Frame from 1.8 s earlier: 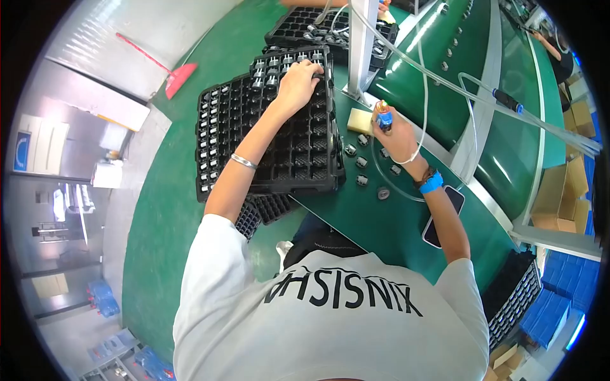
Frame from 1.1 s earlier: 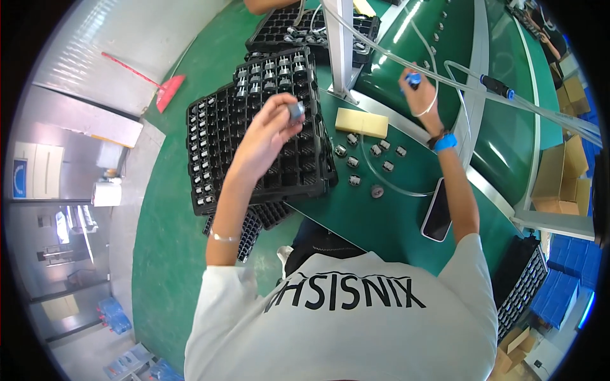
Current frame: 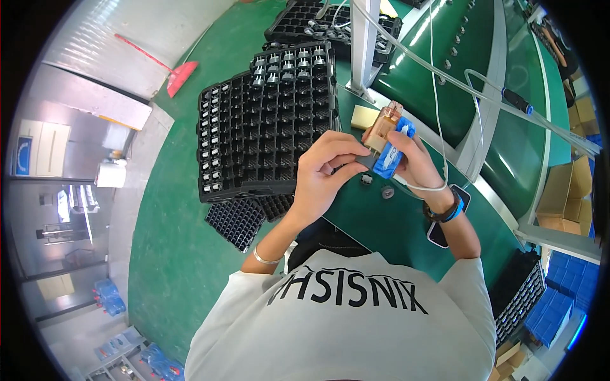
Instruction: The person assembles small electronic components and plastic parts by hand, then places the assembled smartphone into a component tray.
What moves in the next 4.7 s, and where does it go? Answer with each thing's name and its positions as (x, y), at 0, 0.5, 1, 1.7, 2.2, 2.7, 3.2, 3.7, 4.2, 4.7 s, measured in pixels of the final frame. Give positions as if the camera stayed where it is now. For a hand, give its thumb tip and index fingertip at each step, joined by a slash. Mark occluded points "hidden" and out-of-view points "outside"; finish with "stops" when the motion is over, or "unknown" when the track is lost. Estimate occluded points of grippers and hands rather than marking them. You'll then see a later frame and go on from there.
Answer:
blue and tan corded tester: (389, 140) (392, 110) (388, 113) (440, 81) (384, 130) (384, 142) (389, 112) (387, 113) (441, 84) (402, 120)
gray two-pin plug: (303, 74) (300, 77) (303, 67) (314, 142) (361, 153) (361, 163) hidden hidden hidden hidden
gray two-pin plug: (288, 76) (288, 76) (288, 76) (288, 76) (288, 76) (288, 76) (284, 78) (288, 68) (307, 130) (364, 153)
left hand: (362, 168)/(364, 152) (302, 82)/(303, 72) (301, 69)/(300, 63) (306, 142)/(308, 129) (356, 162)/(357, 144) (359, 171)/(360, 153) (284, 82)/(286, 72) (287, 73)/(287, 67) (296, 128)/(304, 119) (357, 161)/(358, 144)
right hand: (392, 130)/(371, 127) (382, 118)/(388, 106) (379, 122)/(388, 110) (435, 81)/(441, 74) (388, 122)/(364, 116) (383, 140)/(363, 131) (380, 122)/(387, 107) (378, 122)/(387, 108) (435, 83)/(442, 75) (404, 113)/(387, 106)

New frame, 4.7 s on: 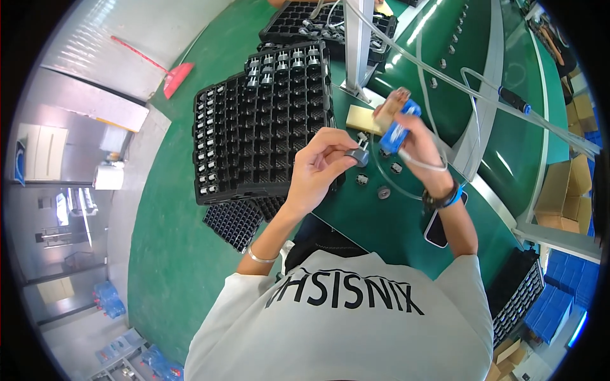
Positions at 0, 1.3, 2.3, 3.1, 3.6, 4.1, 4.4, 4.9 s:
blue and tan corded tester: (397, 120) (384, 115) (384, 113) (398, 109) (389, 112) (407, 99) (390, 112) (388, 110)
gray two-pin plug: (267, 79) (265, 78) (349, 200) (351, 227) (351, 240) (363, 223) (371, 213) (373, 211)
left hand: (352, 162)/(353, 146) (264, 82)/(262, 75) (334, 191)/(342, 183) unknown
right hand: (399, 113)/(383, 106) (374, 124)/(383, 108) (376, 121)/(385, 110) (388, 110)/(396, 101) (376, 119)/(387, 107) (393, 100)/(397, 98) (380, 114)/(388, 108) (376, 117)/(386, 108)

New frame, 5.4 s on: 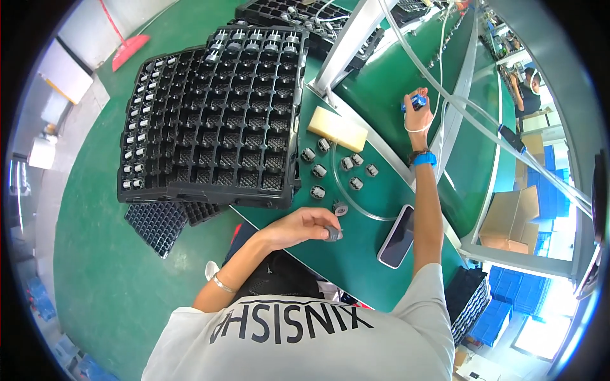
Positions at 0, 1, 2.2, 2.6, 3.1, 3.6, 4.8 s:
blue and tan corded tester: (417, 101) (352, 191) (351, 121) stops
gray two-pin plug: (333, 233) (328, 219) hidden hidden hidden hidden hidden
gray two-pin plug: (212, 57) hidden (210, 54) (213, 84) (293, 235) (302, 247) (304, 259)
left hand: (328, 236)/(337, 227) (320, 233)/(320, 214) (210, 55)/(210, 48) (205, 81)/(214, 73) (283, 232)/(294, 222) (293, 248)/(303, 238) (296, 262)/(306, 250)
right hand: (407, 96)/(416, 96) (360, 182)/(328, 173) (333, 139)/(352, 106) (333, 135)/(352, 105) (338, 121)/(349, 110) stops

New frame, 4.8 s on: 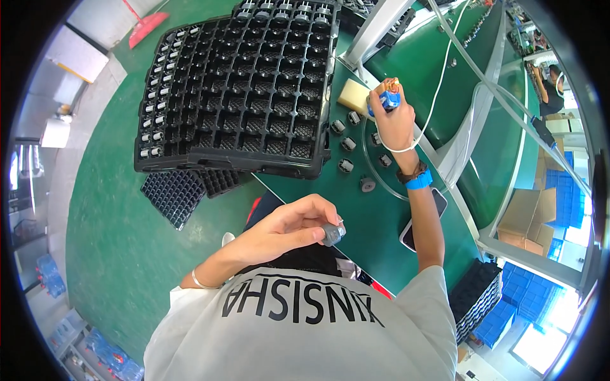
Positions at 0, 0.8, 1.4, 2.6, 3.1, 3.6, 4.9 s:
blue and tan corded tester: (386, 98) (387, 98) (387, 99) (448, 82) (396, 136) (414, 106) (442, 86)
gray two-pin plug: (333, 233) (336, 236) (336, 238) (337, 178) (364, 167) (390, 106) hidden
gray two-pin plug: (244, 14) (244, 14) (244, 14) (244, 14) (244, 14) (244, 14) (265, 36)
left hand: (324, 236)/(335, 224) (328, 239)/(338, 227) (328, 241)/(338, 229) (333, 189)/(332, 159) (355, 180)/(360, 154) (322, 97)/(319, 68) (255, 31)/(264, 24)
right hand: (374, 94)/(383, 91) (374, 95)/(384, 91) (374, 96)/(383, 93) (439, 77)/(450, 73) (412, 117)/(371, 113) (419, 95)/(405, 89) (429, 78)/(436, 77)

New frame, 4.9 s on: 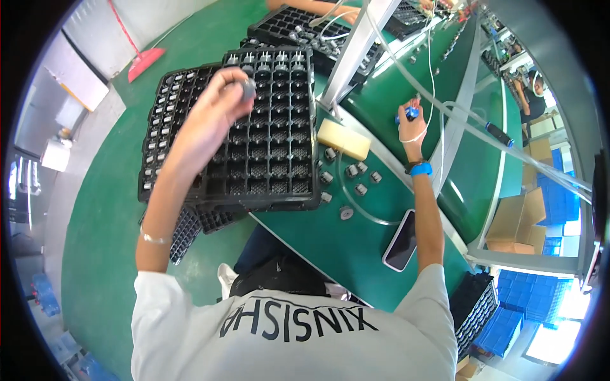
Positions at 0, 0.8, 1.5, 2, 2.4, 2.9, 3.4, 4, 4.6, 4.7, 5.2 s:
blue and tan corded tester: (409, 113) (366, 152) (377, 155) (357, 133) (356, 134) (389, 115) (408, 112) (350, 176) (357, 133) stops
gray two-pin plug: (245, 90) (342, 175) (351, 166) hidden hidden hidden hidden hidden hidden hidden hidden
gray two-pin plug: (247, 68) (247, 68) (247, 68) (244, 67) (245, 62) (268, 199) (296, 207) (324, 201) hidden hidden hidden
left hand: (236, 87)/(243, 80) (333, 188)/(339, 169) (333, 170)/(333, 142) (244, 73)/(244, 66) (244, 62)/(245, 57) (259, 196)/(271, 180) (292, 217)/(292, 195) (318, 216)/(320, 192) (230, 66)/(233, 58) (232, 65)/(235, 58) (226, 61)/(227, 55)
right hand: (396, 108)/(404, 106) (374, 135)/(345, 130) (387, 138)/(364, 127) (348, 138)/(355, 126) (346, 141)/(353, 131) (379, 112)/(386, 109) (396, 107)/(402, 105) (354, 167)/(327, 163) (350, 138)/(356, 126) (348, 138)/(357, 124) (339, 143)/(358, 118)

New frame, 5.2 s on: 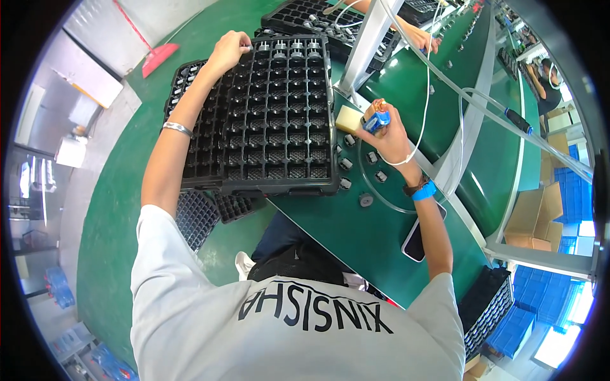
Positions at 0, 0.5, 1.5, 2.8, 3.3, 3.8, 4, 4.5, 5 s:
blue and tan corded tester: (376, 117) (430, 99) (396, 133) (406, 105) (420, 103) (381, 159) (398, 146) (379, 118) (376, 120)
gray two-pin plug: (245, 48) (274, 111) (368, 139) hidden hidden hidden hidden hidden hidden
gray two-pin plug: (263, 46) (263, 46) (263, 46) (268, 46) (327, 168) (358, 182) (373, 155) hidden hidden
gray two-pin plug: (279, 54) (279, 54) (279, 54) (279, 54) (279, 54) (279, 54) (279, 54) (279, 53) (290, 48)
left hand: (245, 49)/(245, 43) (267, 108)/(275, 97) (338, 150)/(333, 119) (262, 42)/(273, 40) (320, 174)/(318, 151) (350, 191)/(353, 168) (347, 160)/(347, 133) (279, 58)/(281, 52) (282, 45)/(287, 42)
right hand: (362, 129)/(380, 103) (423, 95)/(433, 93) (402, 121)/(385, 116) (395, 101)/(399, 96) (414, 98)/(415, 94) (388, 146)/(360, 142) (403, 132)/(382, 126) (367, 127)/(377, 111) (361, 130)/(374, 106)

